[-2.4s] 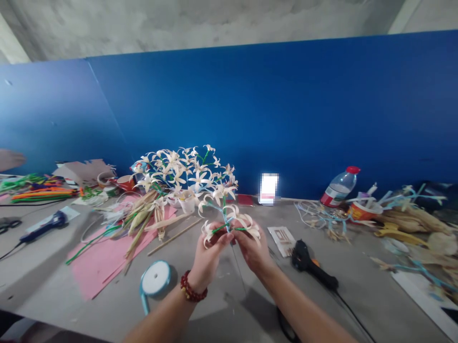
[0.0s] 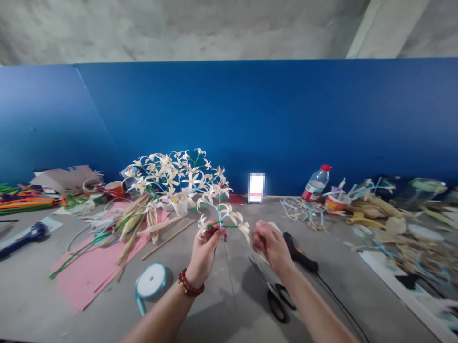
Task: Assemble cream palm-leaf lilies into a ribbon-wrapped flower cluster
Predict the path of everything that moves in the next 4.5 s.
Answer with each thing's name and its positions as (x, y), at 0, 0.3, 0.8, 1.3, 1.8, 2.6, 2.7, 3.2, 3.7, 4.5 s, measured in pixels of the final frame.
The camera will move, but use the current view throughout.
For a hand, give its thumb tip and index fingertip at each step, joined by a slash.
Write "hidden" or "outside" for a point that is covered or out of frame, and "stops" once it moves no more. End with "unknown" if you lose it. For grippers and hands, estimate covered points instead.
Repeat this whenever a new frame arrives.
cream palm-leaf lily cluster with ribbon-wrapped stem: (220, 215) (223, 218) (230, 228) (231, 231) (225, 225) (224, 220) (219, 217) (223, 221) (220, 220) (218, 228)
left hand: (224, 228)/(222, 226) (227, 230)/(226, 231) (235, 241)/(234, 244) (233, 240)/(232, 246) (228, 235)/(226, 236) (226, 237)/(226, 242) (224, 237)/(223, 240) (227, 242)/(223, 247) (225, 240)/(222, 242) (217, 234)/(222, 239)
right hand: (255, 222)/(260, 239) (241, 237)/(243, 232) (238, 244)/(241, 243) (237, 249)/(238, 246) (234, 241)/(232, 239) (228, 245)/(224, 251) (226, 247)/(224, 251) (226, 253)/(222, 259) (224, 252)/(222, 259) (218, 260)/(218, 266)

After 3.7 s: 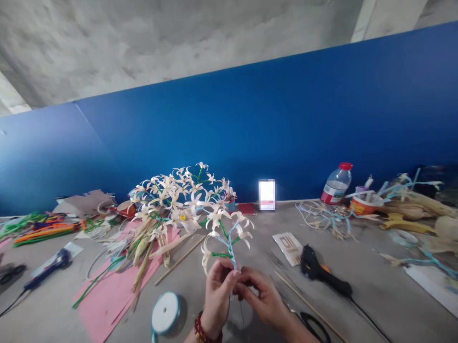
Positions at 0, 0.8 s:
cream palm-leaf lily cluster with ribbon-wrapped stem: (229, 243) (227, 253)
left hand: (236, 269)/(233, 269) (226, 264)/(232, 268)
right hand: (236, 283)/(235, 290) (231, 292)/(231, 298)

